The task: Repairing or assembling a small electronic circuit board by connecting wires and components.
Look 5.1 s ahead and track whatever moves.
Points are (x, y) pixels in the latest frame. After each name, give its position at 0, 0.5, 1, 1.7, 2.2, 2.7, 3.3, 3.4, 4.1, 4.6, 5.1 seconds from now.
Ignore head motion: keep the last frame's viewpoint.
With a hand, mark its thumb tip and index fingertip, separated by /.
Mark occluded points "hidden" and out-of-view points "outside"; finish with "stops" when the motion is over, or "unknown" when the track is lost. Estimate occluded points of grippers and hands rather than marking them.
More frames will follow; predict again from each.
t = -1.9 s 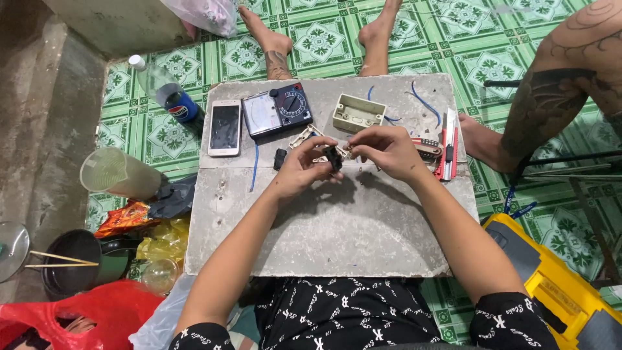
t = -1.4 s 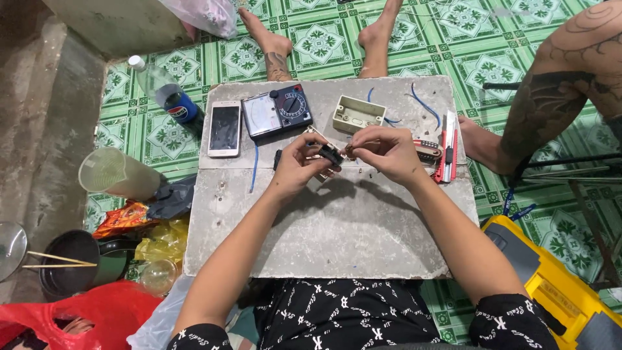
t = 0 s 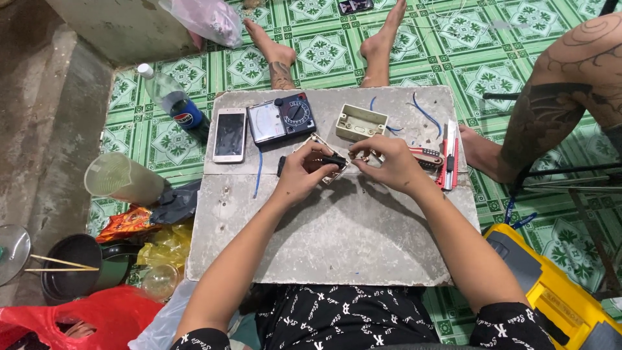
small black switch module: (334, 161) (338, 164) (343, 173) (342, 170) (336, 168) stops
thin metal rod tool: hidden hidden hidden hidden hidden hidden (401, 177) (402, 177) (397, 149) (403, 135) (385, 157)
left hand: (334, 167)/(329, 155) (337, 169)/(337, 155) (343, 180)/(350, 162) (344, 177)/(341, 165) (342, 172)/(344, 161) stops
right hand: (357, 162)/(351, 150) (356, 162)/(355, 162) (355, 173)/(355, 171) (370, 177)/(366, 176) (373, 172)/(370, 169) (356, 167)/(353, 167) (370, 158)/(367, 152) (385, 162)/(385, 159) (390, 148)/(395, 150) (384, 134)/(378, 135) (367, 161)/(357, 164)

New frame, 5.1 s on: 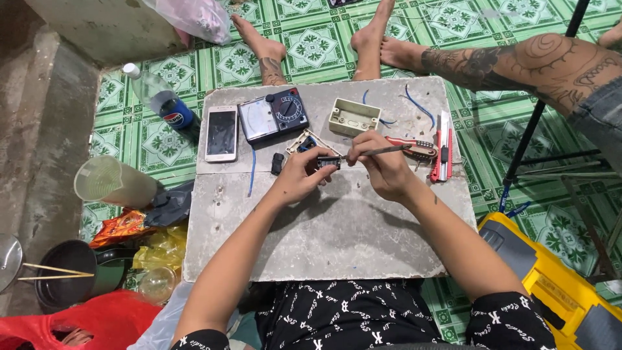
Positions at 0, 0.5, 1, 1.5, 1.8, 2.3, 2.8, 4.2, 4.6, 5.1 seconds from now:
thin metal rod tool: (377, 152) (373, 156) (373, 153) (374, 152) (375, 151) (373, 150) (373, 151) (379, 134) (370, 146) (372, 144)
right hand: (359, 156)/(350, 159) (358, 161)/(352, 161) (359, 160)/(352, 162) (359, 159)/(352, 161) (358, 159)/(353, 160) (354, 157)/(353, 158) (353, 159)/(353, 159) (364, 142)/(361, 140) (356, 152)/(352, 148) (355, 152)/(353, 148)

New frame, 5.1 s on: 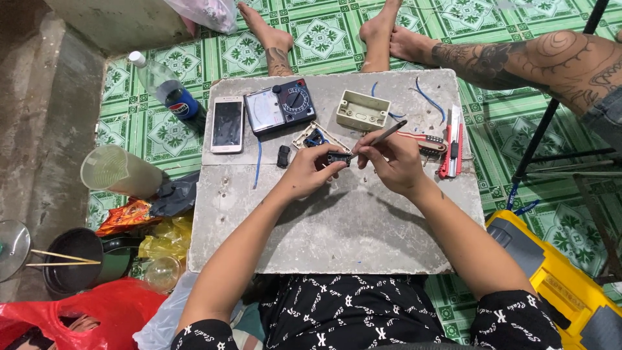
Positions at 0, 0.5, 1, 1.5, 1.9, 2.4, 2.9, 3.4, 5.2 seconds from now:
small black switch module: (338, 157) (337, 156) (333, 153) (334, 155) (336, 155) (335, 155) (339, 157) (340, 157) (342, 180)
thin metal rod tool: (380, 138) (378, 145) (377, 142) (376, 143) (377, 143) (378, 136) (379, 131) (393, 134) (374, 151)
right hand: (362, 147)/(360, 142) (355, 151)/(360, 146) (359, 146)/(352, 144) (354, 150)/(354, 147) (353, 153)/(354, 149) (360, 143)/(365, 129) (357, 143)/(364, 141) (362, 141)/(383, 144) (364, 163)/(362, 154)

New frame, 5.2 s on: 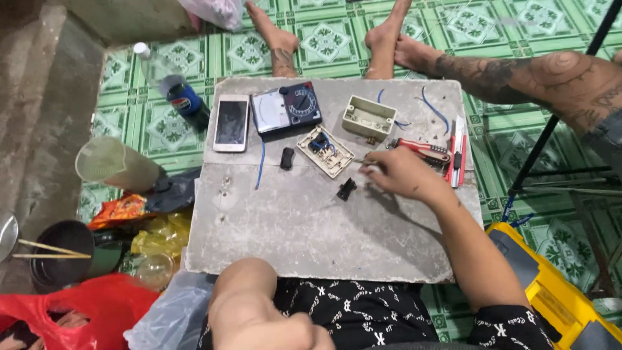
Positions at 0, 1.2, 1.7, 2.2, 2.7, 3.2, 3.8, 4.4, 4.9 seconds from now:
small black switch module: (346, 189) (346, 189) (346, 189) (355, 193) (353, 177) (354, 155) (362, 159) (365, 167) (365, 165)
thin metal rod tool: (381, 165) (374, 182) (385, 180) (370, 187) (384, 173) (382, 143) (395, 143) (384, 159) (392, 156)
right hand: (370, 176)/(368, 167) (374, 192)/(368, 188) (368, 187)/(361, 177) (368, 195)/(359, 182) (367, 184)/(366, 179) (370, 161)/(368, 151) (382, 147)/(378, 147) (371, 160)/(368, 157) (379, 154)/(368, 151)

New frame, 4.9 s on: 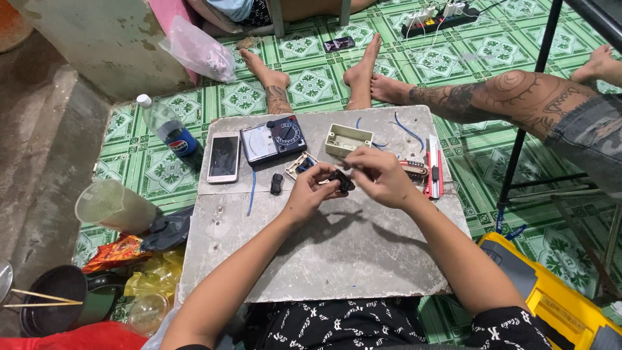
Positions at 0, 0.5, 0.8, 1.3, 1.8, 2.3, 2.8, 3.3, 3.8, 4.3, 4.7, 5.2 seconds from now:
small black switch module: (343, 181) (347, 185) (347, 189) (347, 194) (345, 194) (343, 195) (345, 194) (344, 191) (341, 187) (337, 182) (335, 177) (334, 178)
thin metal rod tool: (364, 169) (378, 150) (377, 152) (374, 153) (377, 152) (375, 152) (373, 155) (376, 147) (378, 147) (373, 179) (358, 177) (358, 177)
left hand: (338, 181)/(336, 173) (341, 185)/(340, 177) (344, 189)/(345, 180) (344, 191)/(347, 182) (342, 191)/(347, 183) (340, 190)/(346, 184) (343, 193)/(346, 186) (342, 190)/(345, 182) (339, 186)/(340, 178) (336, 181)/(334, 170) (338, 180)/(329, 161) (296, 173)/(310, 147)
right hand: (353, 168)/(342, 167) (378, 154)/(378, 146) (381, 154)/(378, 144) (377, 156)/(375, 145) (379, 155)/(378, 144) (378, 154)/(376, 144) (364, 160)/(375, 150) (376, 148)/(366, 136) (374, 148)/(368, 142) (355, 169)/(353, 162) (345, 190)/(333, 153) (339, 190)/(332, 164)

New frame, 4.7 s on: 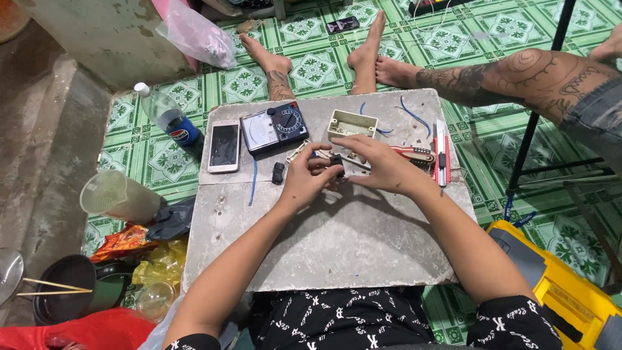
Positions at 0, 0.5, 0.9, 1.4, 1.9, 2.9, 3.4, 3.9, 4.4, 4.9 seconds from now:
small black switch module: (336, 165) (335, 166) (332, 168) (320, 175) stops
cream socket plate with blue wires: (311, 160) (312, 164) (316, 169) (317, 178) (315, 179) (319, 178) stops
left hand: (339, 168)/(330, 149) (297, 162)/(309, 134) (307, 181)/(313, 152) (311, 177)/(305, 172) (309, 178)/(304, 169) (317, 193)/(316, 164) (316, 191)/(318, 163) (317, 189)/(315, 165) stops
right hand: (347, 178)/(334, 141) (340, 178)/(333, 152) (338, 182)/(340, 162) (325, 186)/(325, 168) (321, 187)/(323, 169) (371, 153)/(371, 147) (376, 155)/(377, 150) (346, 178)/(345, 174) (331, 189)/(328, 185) (332, 189)/(329, 184)

